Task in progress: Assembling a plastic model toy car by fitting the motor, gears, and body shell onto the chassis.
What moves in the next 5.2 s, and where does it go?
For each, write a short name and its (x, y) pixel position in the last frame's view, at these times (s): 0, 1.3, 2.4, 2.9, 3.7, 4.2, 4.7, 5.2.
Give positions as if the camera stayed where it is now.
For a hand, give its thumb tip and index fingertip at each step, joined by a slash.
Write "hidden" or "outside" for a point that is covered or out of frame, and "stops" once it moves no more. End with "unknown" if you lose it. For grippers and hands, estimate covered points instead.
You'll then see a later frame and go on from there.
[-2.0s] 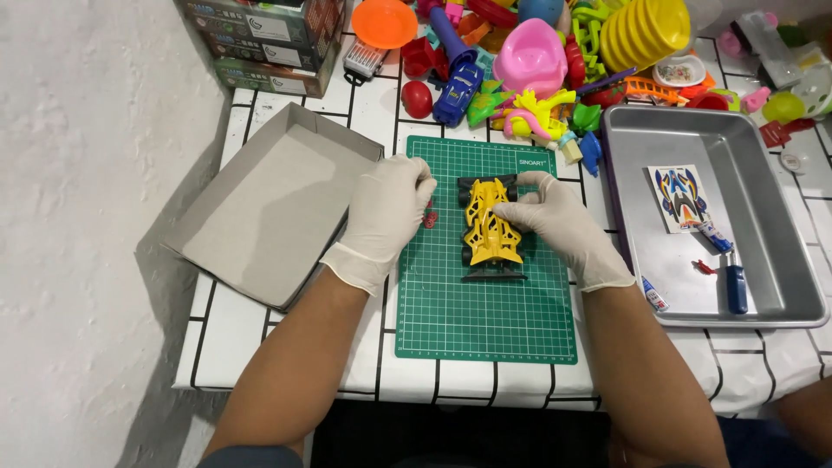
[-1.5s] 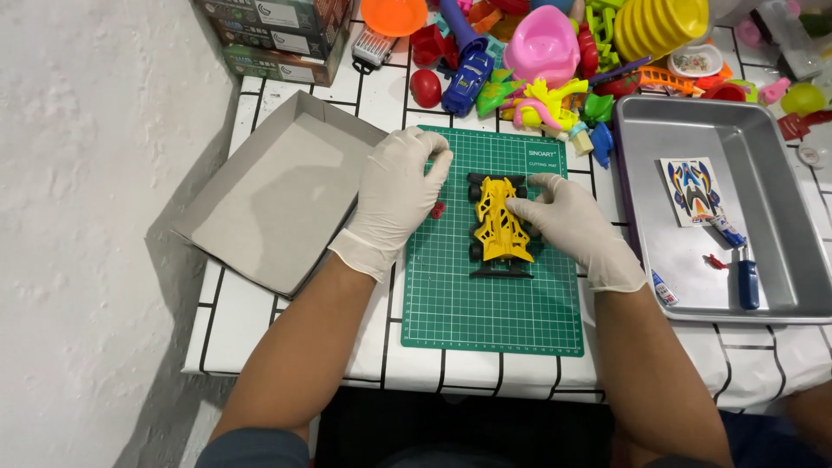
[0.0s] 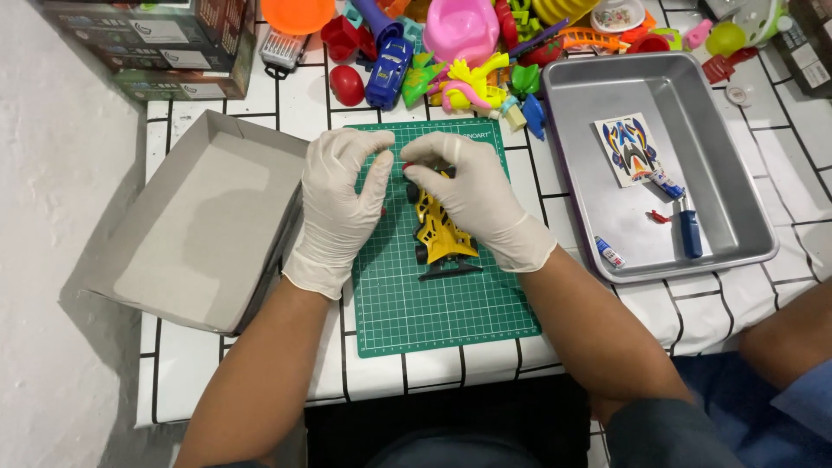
small red roller: (407, 165) (462, 150) (457, 167) stops
small red roller: hidden hidden hidden hidden (378, 211) (386, 190) (396, 166) (401, 174)
left hand: (384, 151)/(392, 140) (404, 170)/(410, 152) (441, 223)/(436, 181) (442, 223)/(437, 181) (374, 179)/(367, 192) (378, 212)/(374, 215) (392, 165)/(395, 171) (397, 165)/(405, 170)
right hand: (404, 171)/(398, 156) (468, 161)/(461, 140) (463, 173)/(457, 157) (477, 184)/(469, 169) (454, 152)/(446, 145) (429, 166)/(414, 161) (414, 180)/(401, 159) (407, 175)/(394, 162)

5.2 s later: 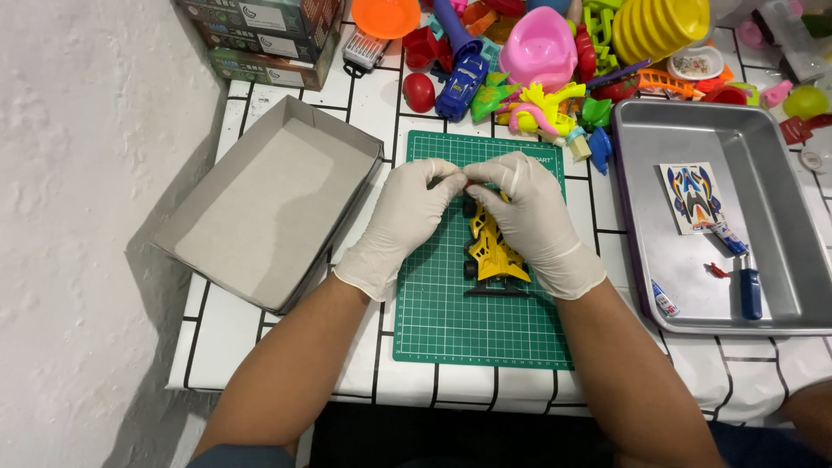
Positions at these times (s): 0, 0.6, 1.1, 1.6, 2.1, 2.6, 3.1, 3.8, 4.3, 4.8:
left hand: (464, 176)/(470, 181) (456, 201)/(450, 197) (457, 200)/(451, 198) (465, 206)/(455, 207) (469, 209)/(457, 212) (468, 208)/(455, 211) (424, 174)/(424, 178) (474, 183)/(469, 177) (527, 233)/(537, 225) (558, 269)/(564, 264)
right hand: (470, 187)/(461, 172) (470, 192)/(459, 180) (472, 194)/(462, 182) (472, 192)/(462, 180) (473, 193)/(461, 184) (490, 193)/(470, 190) (532, 152)/(518, 139) (533, 157)/(521, 140) (519, 246)/(521, 218) (543, 282)/(551, 256)

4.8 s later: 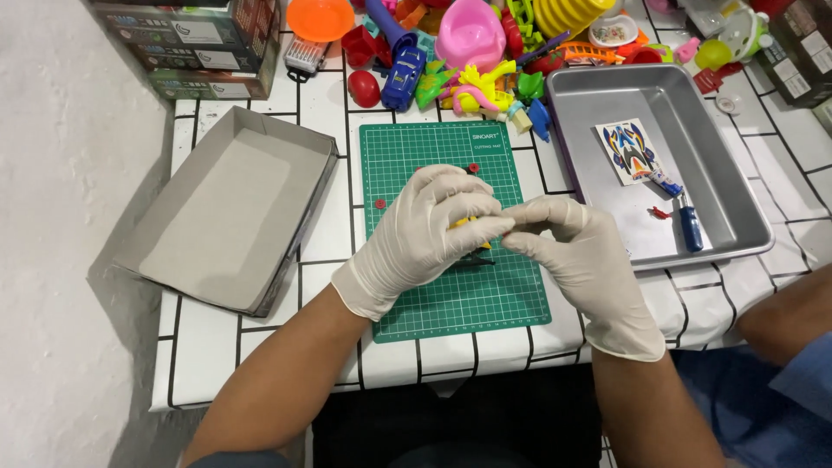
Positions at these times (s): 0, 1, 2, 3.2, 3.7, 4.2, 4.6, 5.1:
small red roller: (380, 204) (380, 204) hidden hidden (465, 240) (461, 243) (446, 269) (435, 266)
left hand: (503, 224)/(508, 219) (473, 249)/(474, 226) (396, 134)/(395, 121) (442, 182)/(447, 186) (468, 243)/(462, 246) (463, 249)/(457, 249) (452, 210)/(465, 191) (452, 219)/(451, 214)
right hand: (498, 244)/(502, 219) (493, 269)/(488, 254) (476, 245)/(472, 234) (436, 246)/(435, 233) (463, 233)/(467, 228) (452, 250)/(458, 230) (446, 270)/(444, 256) (436, 269)/(429, 255)

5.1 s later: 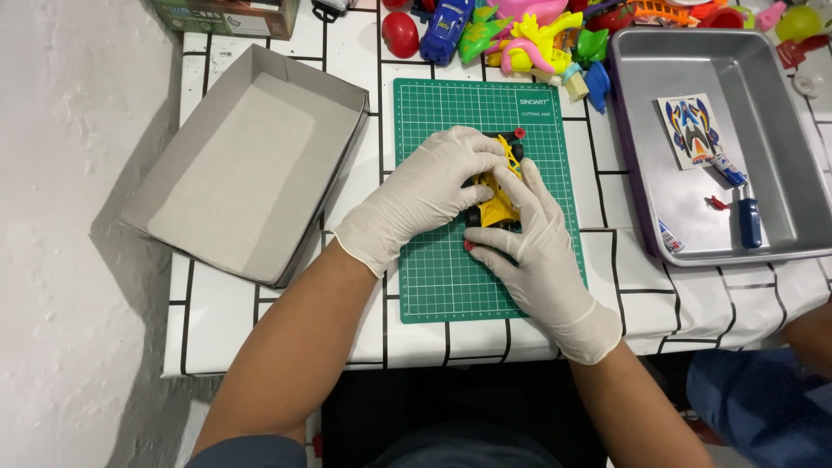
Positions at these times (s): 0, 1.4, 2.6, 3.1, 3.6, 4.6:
left hand: (491, 194)/(492, 188) (469, 124)/(481, 100) (507, 142)/(516, 115) (499, 119)/(509, 105) (497, 114)/(506, 107) (511, 136)/(519, 133)
right hand: (470, 247)/(463, 233) (436, 249)/(431, 250) (515, 130)/(511, 126) (500, 126)/(491, 128) (507, 142)/(495, 131) (507, 144)/(510, 137)

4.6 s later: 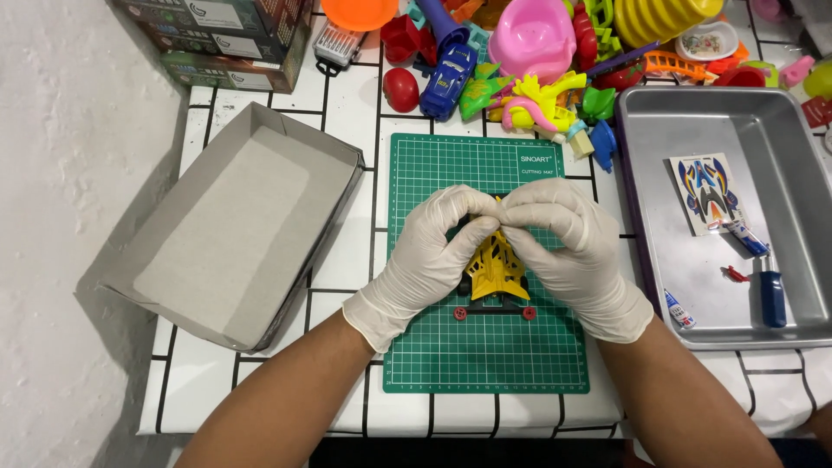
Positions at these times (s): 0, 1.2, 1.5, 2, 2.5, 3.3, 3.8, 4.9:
left hand: (501, 216)/(509, 214) (514, 260)/(480, 158) (511, 265)/(482, 155) (517, 269)/(493, 156) (525, 273)/(497, 161) (527, 273)/(505, 162) stops
right hand: (499, 219)/(501, 215) (522, 200)/(525, 188) (525, 198)/(526, 187) (526, 193)/(527, 183) (530, 190)/(530, 187) (530, 189)/(532, 187) (532, 196)/(538, 186) (532, 187)/(543, 187)

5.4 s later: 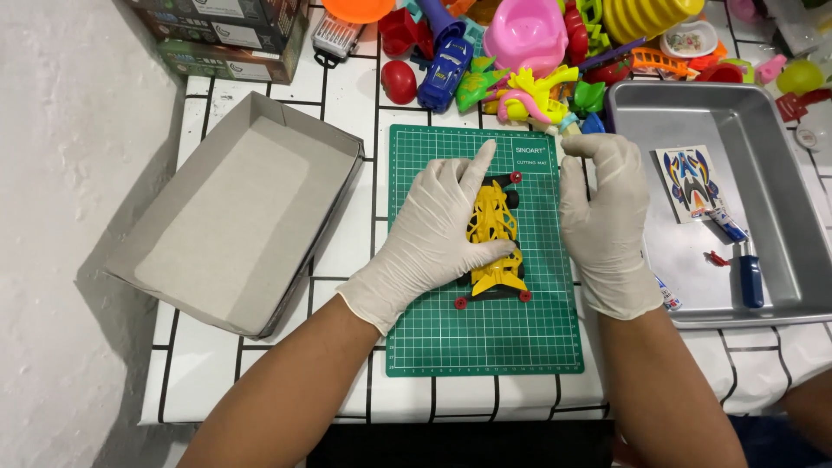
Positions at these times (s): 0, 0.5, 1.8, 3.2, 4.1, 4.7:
tiny metal screw: hidden hidden hidden (494, 191) (499, 185) (516, 183)
left hand: (519, 253)/(490, 141) (520, 237)/(480, 144) (403, 138)/(408, 113) (487, 188)/(493, 184) (467, 188)/(442, 176) (495, 219)/(453, 197)
right hand: (576, 158)/(568, 146) (559, 166)/(554, 156) (406, 275)/(422, 277) (489, 195)/(498, 185) (501, 183)/(501, 176) (516, 174)/(519, 165)

